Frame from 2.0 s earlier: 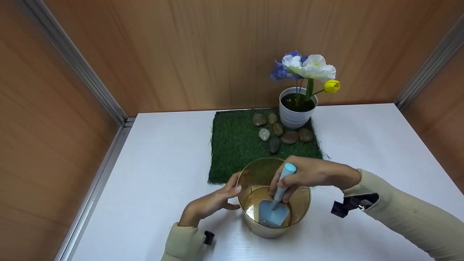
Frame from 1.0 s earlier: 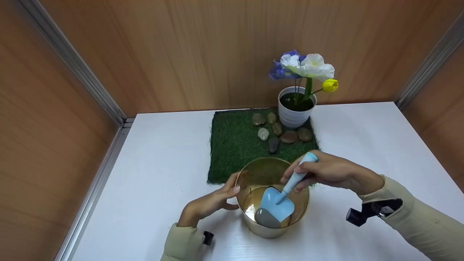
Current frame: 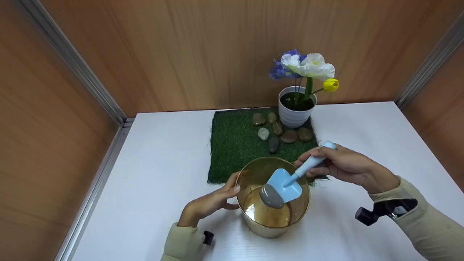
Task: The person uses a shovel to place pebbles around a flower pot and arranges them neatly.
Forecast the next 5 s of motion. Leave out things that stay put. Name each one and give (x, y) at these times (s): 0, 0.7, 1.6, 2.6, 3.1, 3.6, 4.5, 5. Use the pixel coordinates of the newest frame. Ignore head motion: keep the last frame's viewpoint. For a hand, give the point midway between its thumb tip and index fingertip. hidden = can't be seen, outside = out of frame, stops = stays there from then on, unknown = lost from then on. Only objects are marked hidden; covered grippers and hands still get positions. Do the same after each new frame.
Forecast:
light blue toy shovel: (295, 177) (317, 144) (316, 147) (324, 133) (310, 148) (285, 178) (277, 189) (277, 191)
smooth gray pebble: (271, 196) (287, 155) (290, 152) (282, 153) stops
oblong dark brown pebble: (275, 193) (275, 193) (275, 193) (275, 193) (275, 193) (275, 193) (275, 193) (270, 209)
right hand: (302, 158) (327, 130) (322, 137) (335, 123) (322, 135) (280, 178) (268, 190) (268, 189)

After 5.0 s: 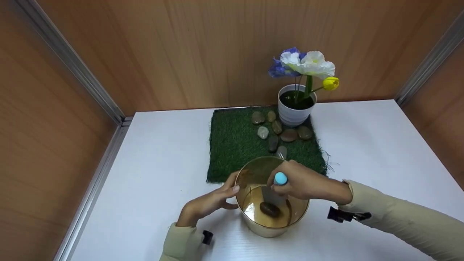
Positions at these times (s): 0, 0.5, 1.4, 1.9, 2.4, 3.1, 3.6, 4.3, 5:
light blue toy shovel: (276, 191) (273, 206) (271, 204) (269, 203) (270, 201) (272, 198) (277, 195) (282, 191) (285, 185)
oblong dark brown pebble: (270, 210) hidden hidden (266, 224) (264, 224) (263, 224) (263, 224) (262, 220) (267, 205)
right hand: (267, 188) (263, 198) unknown

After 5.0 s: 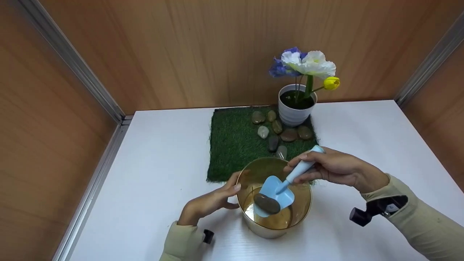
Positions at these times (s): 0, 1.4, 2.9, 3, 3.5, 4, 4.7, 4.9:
light blue toy shovel: (286, 184) (322, 137) (324, 138) (325, 138) (336, 133) (350, 136) (352, 141) (352, 143)
oblong dark brown pebble: (267, 204) (301, 144) (293, 154) stops
right hand: (292, 162) (333, 121) (329, 124) (330, 124) (344, 121) (358, 130) (346, 148) (343, 152)

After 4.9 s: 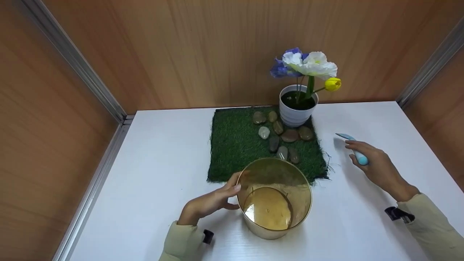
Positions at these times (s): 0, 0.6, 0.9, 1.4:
right hand: (344, 153) (340, 160) (338, 165) (339, 169)

